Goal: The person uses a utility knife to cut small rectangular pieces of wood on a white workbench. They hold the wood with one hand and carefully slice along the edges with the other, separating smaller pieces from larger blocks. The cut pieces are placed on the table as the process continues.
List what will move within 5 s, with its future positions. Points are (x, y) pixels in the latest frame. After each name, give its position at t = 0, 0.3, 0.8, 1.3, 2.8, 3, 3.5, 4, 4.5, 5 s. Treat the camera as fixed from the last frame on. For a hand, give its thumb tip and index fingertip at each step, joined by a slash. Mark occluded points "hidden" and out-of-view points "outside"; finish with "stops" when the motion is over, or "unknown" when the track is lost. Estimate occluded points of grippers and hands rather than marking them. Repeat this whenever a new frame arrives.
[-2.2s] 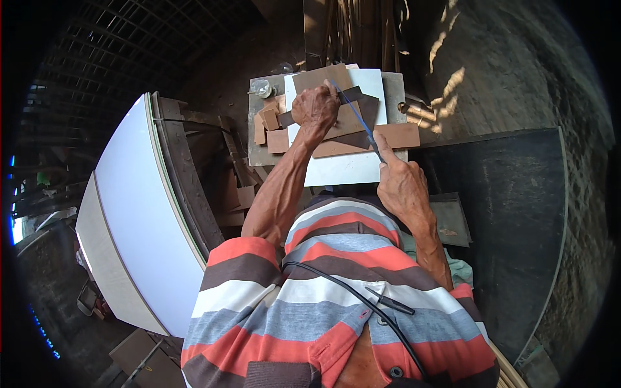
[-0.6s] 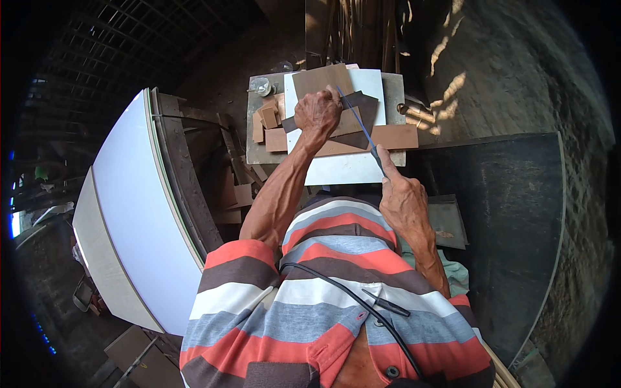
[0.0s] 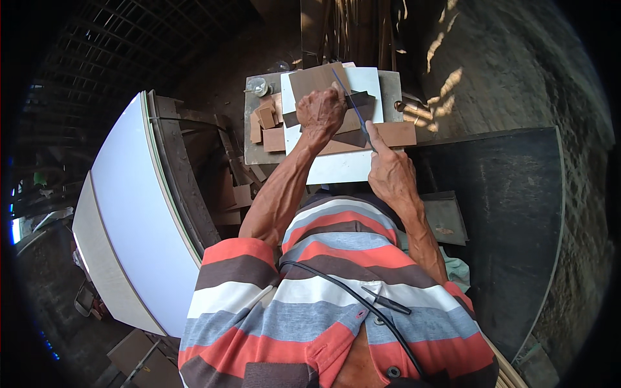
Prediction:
blue-bladed hand saw with black handle: (358, 114) (356, 116) (360, 119) (360, 134) (389, 158) (388, 158) (389, 153) (371, 129) (349, 134) (346, 134)
dark brown wood strip: (349, 102) (344, 99) (349, 100) (338, 101) (323, 106) (321, 103) (313, 108) (322, 106) (317, 101) (321, 96)
left hand: (336, 86)/(328, 101) (331, 87)/(326, 101) (334, 92)/(328, 101) (327, 87)/(321, 102) (321, 112)/(317, 103) (322, 112)/(313, 98) (313, 119)/(303, 107) (322, 113)/(315, 103) (312, 101)/(314, 111) (314, 91)/(312, 107)
right hand: (378, 162)/(372, 128) (376, 163)/(372, 128) (379, 170)/(376, 135) (380, 175)/(374, 139) (397, 182)/(394, 182) (398, 183)/(395, 184) (401, 179)/(396, 182) (391, 163)/(386, 146) (373, 167)/(364, 143) (370, 171)/(363, 145)

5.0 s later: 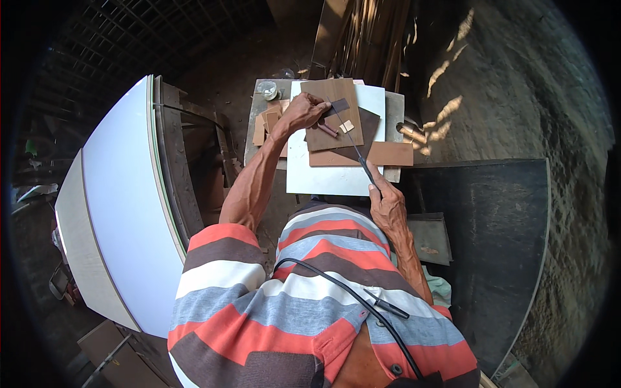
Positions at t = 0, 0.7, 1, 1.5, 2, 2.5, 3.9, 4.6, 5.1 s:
blue-bladed hand saw with black handle: (355, 147) (356, 142) (358, 145) (363, 134) (361, 121) (361, 117) (360, 117) (357, 117) (361, 130)
dark brown wood strip: (334, 108) (339, 104) (338, 100) (350, 101) (349, 99) (349, 98) (353, 101) (349, 103) (346, 101)
left hand: (329, 102)/(324, 117) (334, 97)/(324, 109) (334, 95)/(324, 108) (345, 92)/(335, 103) (340, 109)/(336, 95) (343, 110)/(337, 94) (347, 102)/(339, 99) (344, 111)/(333, 103) (344, 112)/(333, 106)
right hand: (373, 186)/(370, 161) (374, 187)/(372, 159) (374, 186)/(374, 156) (375, 175)/(377, 144) (373, 166)/(375, 134) (373, 164)/(375, 131) (374, 161)/(375, 128) (370, 161)/(371, 129) (375, 172)/(374, 140)

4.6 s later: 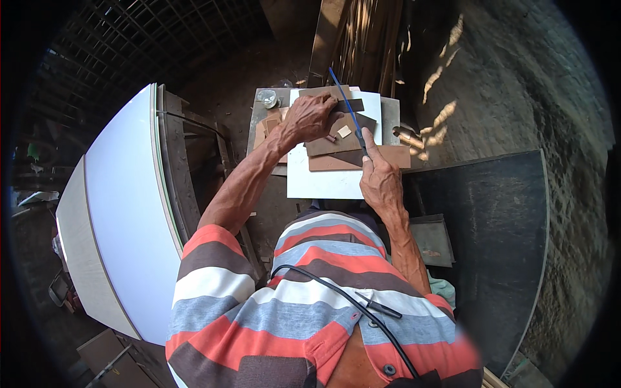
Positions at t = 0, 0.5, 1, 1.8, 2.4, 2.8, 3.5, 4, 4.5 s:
blue-bladed hand saw with black handle: (353, 117) (357, 130) (359, 126) (363, 146) (359, 147) (357, 154) (359, 144) (359, 130) (365, 124)
dark brown wood strip: (345, 106) (343, 104) (348, 109) (346, 123) (350, 136) (342, 133) (349, 133) (350, 119) (349, 104)
left hand: (341, 113)/(330, 107) (341, 114)/(331, 109) (344, 117)/(334, 112) (343, 135)/(335, 128) (340, 144)/(334, 135) (338, 142)/(332, 134) (344, 138)/(337, 131) (343, 127)/(335, 119) (344, 115)/(335, 104)
right hand: (368, 160)/(367, 129) (373, 170)/(371, 139) (377, 168)/(375, 136) (382, 182)/(380, 151) (380, 194)/(376, 163) (378, 193)/(374, 162) (381, 189)/(377, 155) (379, 180)/(377, 146) (385, 183)/(383, 147)

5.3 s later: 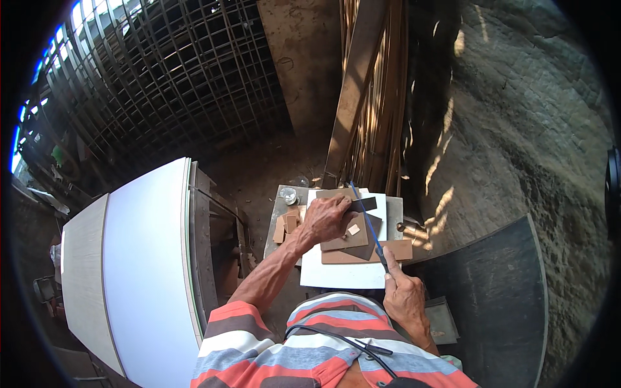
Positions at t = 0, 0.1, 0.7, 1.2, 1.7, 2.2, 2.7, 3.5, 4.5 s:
blue-bladed hand saw with black handle: (372, 229) (376, 223) (376, 229) (378, 221) (380, 215) (382, 213) (385, 217) (385, 227) (379, 221)
dark brown wood strip: (358, 206) (371, 215) (368, 212) (370, 207) (373, 207) (375, 204) (377, 202) (366, 186) (362, 186)
left hand: (358, 217)/(352, 208) (362, 219)/(356, 210) (363, 221)/(356, 212) (365, 217)/(358, 208) (365, 213)/(360, 203) (368, 212)/(362, 203) (370, 210)/(363, 202) (365, 198)/(360, 188) (360, 198)/(354, 189)
right hand: (387, 270)/(388, 239) (387, 273)/(389, 243) (390, 272)/(392, 242) (392, 270)/(394, 239) (395, 264)/(396, 234) (395, 265)/(397, 235) (398, 271)/(400, 240) (397, 262)/(400, 231) (392, 258)/(392, 228)

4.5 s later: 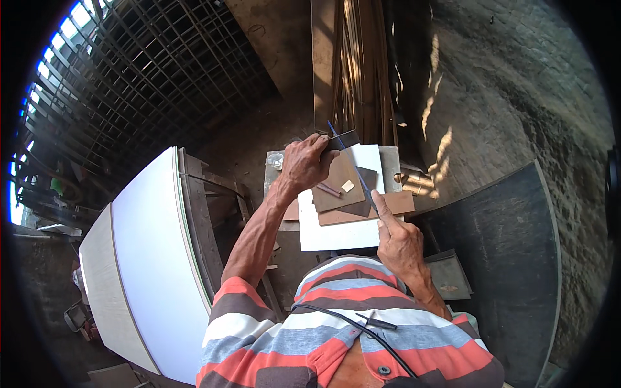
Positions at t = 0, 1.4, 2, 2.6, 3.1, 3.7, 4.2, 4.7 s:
blue-bladed hand saw with black handle: (360, 178) (358, 162) (357, 185) (358, 185) (349, 177) (346, 181) (353, 188) (346, 186)
dark brown wood strip: (339, 142) (349, 143) (339, 148) (343, 154) (340, 155) (332, 155) (334, 156) (326, 155)
left hand: (338, 155)/(330, 146) (336, 160)/(330, 152) (336, 161)/(328, 154) (337, 161)/(327, 156) (331, 165)/(323, 161) stops
right hand: (380, 216)/(375, 184) (377, 216)/(372, 183) (377, 222)/(373, 192) (376, 226)/(371, 194) (368, 220)/(364, 190) (369, 217)/(363, 187) (371, 224)/(365, 193) (367, 218)/(359, 189)

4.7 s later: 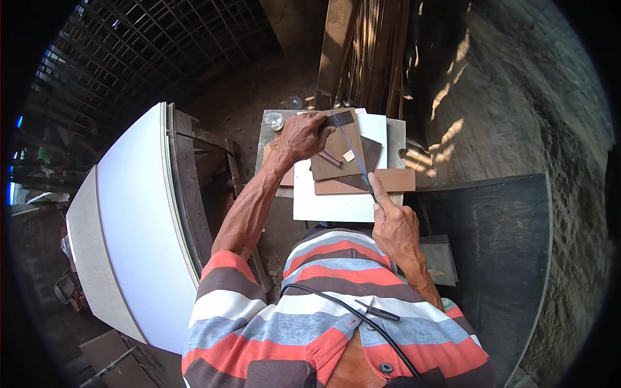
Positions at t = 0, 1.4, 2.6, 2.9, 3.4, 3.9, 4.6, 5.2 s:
blue-bladed hand saw with black handle: (356, 159) (363, 155) (371, 173) (373, 169) (371, 171) (368, 165) (358, 162) (355, 151)
dark brown wood strip: (335, 120) (352, 129) (352, 130) (358, 128) (355, 128) (354, 127) (349, 133) (347, 133)
left hand: (337, 131)/(327, 126) (343, 139)/(334, 135) (353, 142)/(345, 137) (353, 139)/(342, 135) (352, 138)/(342, 131) (351, 138)/(341, 132) (340, 141)/(330, 135) (340, 142)/(332, 138)
right hand: (376, 197)/(371, 164) (379, 204)/(376, 171) (384, 214)/(387, 182) (384, 214)/(388, 183) (383, 213)/(386, 182) (382, 209)/(385, 177) (373, 205)/(372, 172) (370, 200)/(368, 169)

